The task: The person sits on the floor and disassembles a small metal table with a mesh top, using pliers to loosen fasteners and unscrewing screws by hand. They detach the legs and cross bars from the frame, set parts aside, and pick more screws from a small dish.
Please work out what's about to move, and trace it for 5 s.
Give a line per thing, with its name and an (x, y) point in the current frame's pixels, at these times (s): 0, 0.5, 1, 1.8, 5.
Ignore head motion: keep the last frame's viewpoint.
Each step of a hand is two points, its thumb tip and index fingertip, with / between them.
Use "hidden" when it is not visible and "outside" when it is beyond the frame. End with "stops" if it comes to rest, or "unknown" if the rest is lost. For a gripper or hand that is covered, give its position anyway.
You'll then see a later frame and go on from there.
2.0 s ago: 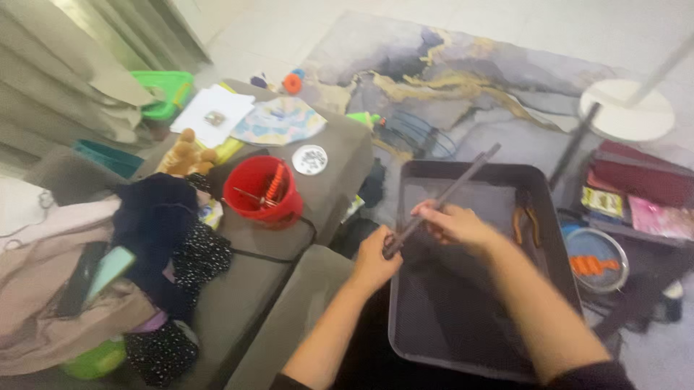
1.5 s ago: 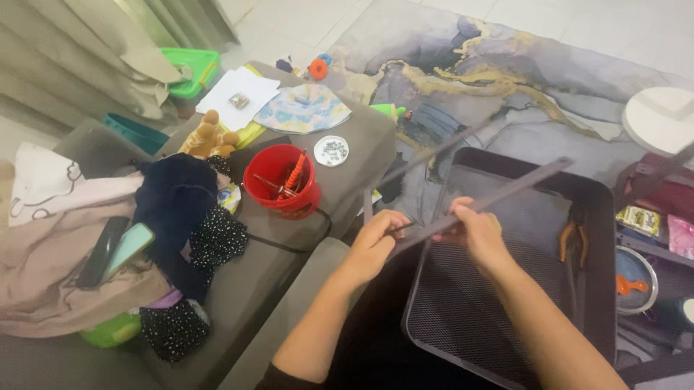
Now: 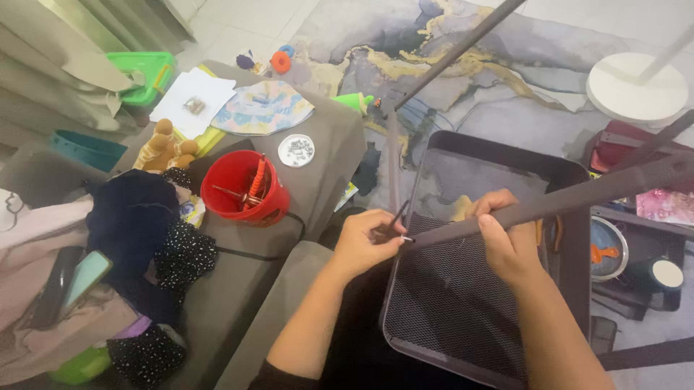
U-shaped metal leg frame: (395, 179) (393, 182) (394, 195) (381, 195) (549, 225)
small black hex key: (398, 216) (310, 181) (281, 167) (291, 150) hidden
small silver screw: (408, 239) (340, 184) hidden hidden hidden
left hand: (400, 241)/(401, 232) (328, 188)/(327, 184) (298, 156)/(293, 156) (306, 146)/(298, 149) unknown
right hand: (484, 218)/(481, 216) (487, 214)/(486, 207) (513, 214)/(503, 217) (479, 221)/(479, 217) (633, 259)/(651, 270)

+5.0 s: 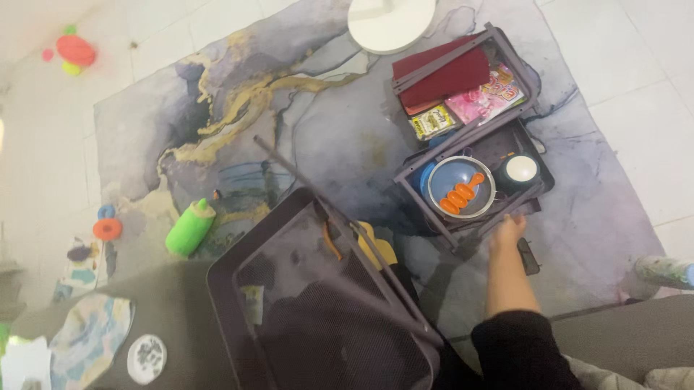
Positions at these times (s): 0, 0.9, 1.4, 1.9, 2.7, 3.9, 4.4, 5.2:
dark mesh metal tray: hidden (306, 364) (297, 369) outside outside outside (293, 362) (285, 368)
U-shaped metal leg frame: (428, 211) (399, 270) stops
U-shaped metal leg frame: (382, 265) (382, 265) (382, 265) (382, 265) (366, 338) (362, 335) (367, 329) (361, 329)
orange-handled pliers: (329, 233) (329, 233) (329, 233) (329, 233) (329, 233) (325, 285) (312, 368) outside
right hand: (507, 204)/(527, 200) outside outside (461, 339)/(458, 313) outside outside outside outside

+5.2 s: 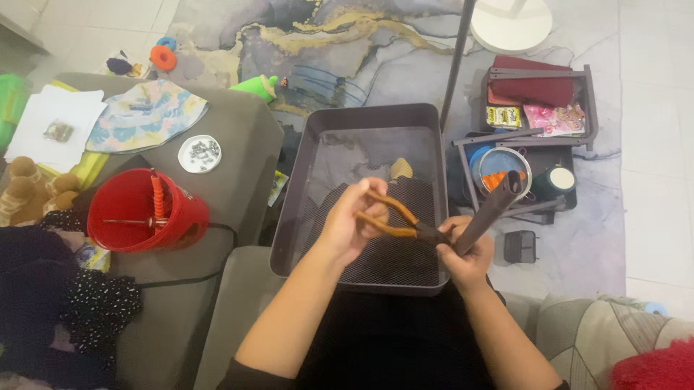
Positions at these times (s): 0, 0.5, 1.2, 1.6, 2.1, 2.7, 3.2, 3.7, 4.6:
dark mesh metal tray: (367, 197) (366, 197) (369, 194) (368, 194) (360, 192) (362, 191) (362, 192) (362, 194) (388, 188)
U-shaped metal leg frame: (447, 184) (450, 180) (452, 181) (449, 183) (442, 174) (444, 175) (440, 177) (444, 186) (476, 183)
orange-handled pliers: (401, 220) (424, 197) (427, 195) (410, 193) (435, 207) (436, 210) (442, 226) (450, 238) (513, 233)
left hand: (366, 182)/(381, 198) (394, 180)/(408, 169) (430, 223)/(425, 226) (408, 209)/(406, 222) (432, 224)/(430, 237) (435, 240)/(444, 248) (451, 257)/(460, 246) (452, 258)/(443, 203) (467, 269)/(459, 220)
right hand: (439, 246)/(456, 247) (437, 239)/(454, 241) (443, 232)/(458, 234) (444, 232)/(459, 234) (442, 232)/(454, 218) (455, 202)/(453, 187) (455, 215)/(451, 204) (441, 267)/(449, 220) (484, 247)/(485, 235)

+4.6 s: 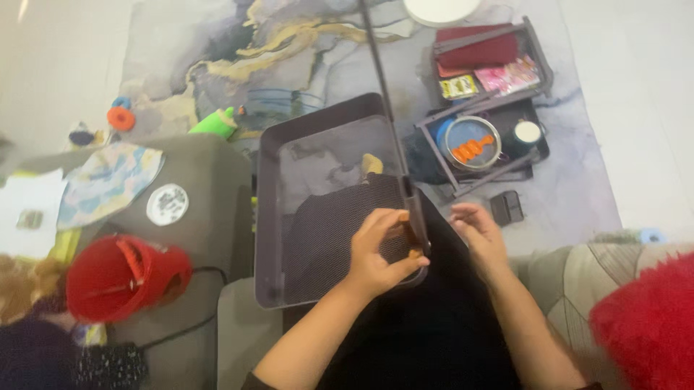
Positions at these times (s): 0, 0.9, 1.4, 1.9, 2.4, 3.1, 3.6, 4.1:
dark mesh metal tray: (334, 200) (348, 193) (352, 190) (355, 176) (354, 171) stops
U-shaped metal leg frame: (406, 179) (415, 173) (418, 173) (427, 157) (423, 147) stops
orange-handled pliers: (412, 241) (416, 250) (410, 244) (415, 255) (427, 240) (427, 244) (428, 246) (435, 239)
small black hex key: hidden (446, 242) (436, 243) (439, 235) (440, 228) (441, 232) (440, 230) (445, 225)
left hand: (427, 261)/(410, 213) (427, 261)/(416, 211) (423, 253)/(419, 214) (430, 267)/(425, 227) (444, 253)/(433, 213) (445, 256)/(434, 216) (444, 259)/(433, 218) (452, 254)/(441, 216)
right hand: (458, 225)/(456, 213) (445, 251)/(445, 230) (448, 245)/(438, 240) (445, 238)/(440, 235) (444, 228)/(440, 225) (445, 233)/(442, 228) (443, 232)/(443, 223) (449, 227)/(444, 225)

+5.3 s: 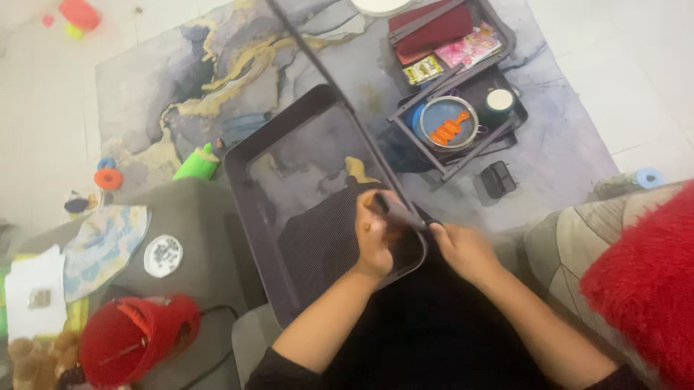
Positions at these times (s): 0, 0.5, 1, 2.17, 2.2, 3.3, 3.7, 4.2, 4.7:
orange-handled pliers: (380, 214) (382, 212) (391, 211) (398, 210) (398, 210) (398, 226) (395, 229) stops
small black hex key: (432, 225) (436, 227) (435, 229) (433, 226) (433, 226) hidden hidden (444, 239) (440, 239)
left hand: (382, 222)/(383, 200) (366, 200)/(372, 187) (381, 205)/(384, 191) (417, 226)/(382, 201) (418, 226)/(384, 198) (419, 205)/(403, 203) (415, 208)/(399, 199) (416, 210)/(401, 200) (417, 210)/(403, 207)
right hand: (433, 226)/(442, 240) (439, 229)/(449, 249) (437, 233)/(446, 246) (434, 232)/(440, 244) (434, 232)/(440, 244) (435, 261)/(438, 238) (446, 261)/(443, 253) (437, 262)/(445, 256) (438, 251)/(439, 247)

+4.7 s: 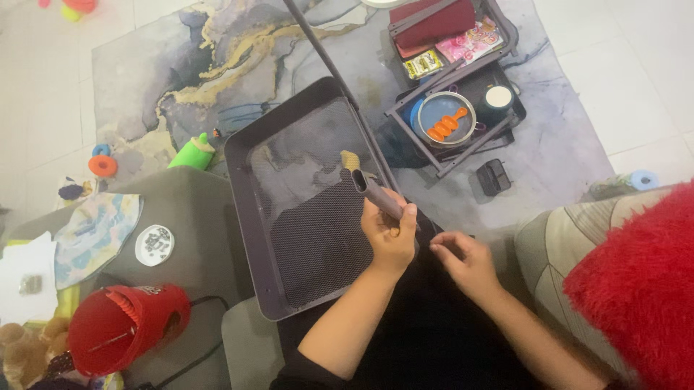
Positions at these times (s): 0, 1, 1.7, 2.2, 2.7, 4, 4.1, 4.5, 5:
dark mesh metal tray: (309, 198) (318, 191) (326, 179) (323, 180) (319, 185) (320, 187) (317, 189) (310, 190) (306, 198)
U-shaped metal leg frame: (378, 158) (389, 160) (398, 152) (395, 152) (391, 156) (392, 159) (388, 160) (384, 157) (378, 159)
small black hex key: (436, 236) (443, 217) (423, 223) (423, 223) (420, 223) (418, 222) (418, 223) (420, 221) hidden
right hand: (434, 249)/(435, 244) (452, 226)/(441, 219) (433, 222)/(426, 221) (430, 221)/(425, 229) (426, 216)/(423, 230) (422, 221)/(426, 224) (422, 221)/(425, 224) (421, 225)/(426, 223) (430, 238)/(421, 221)

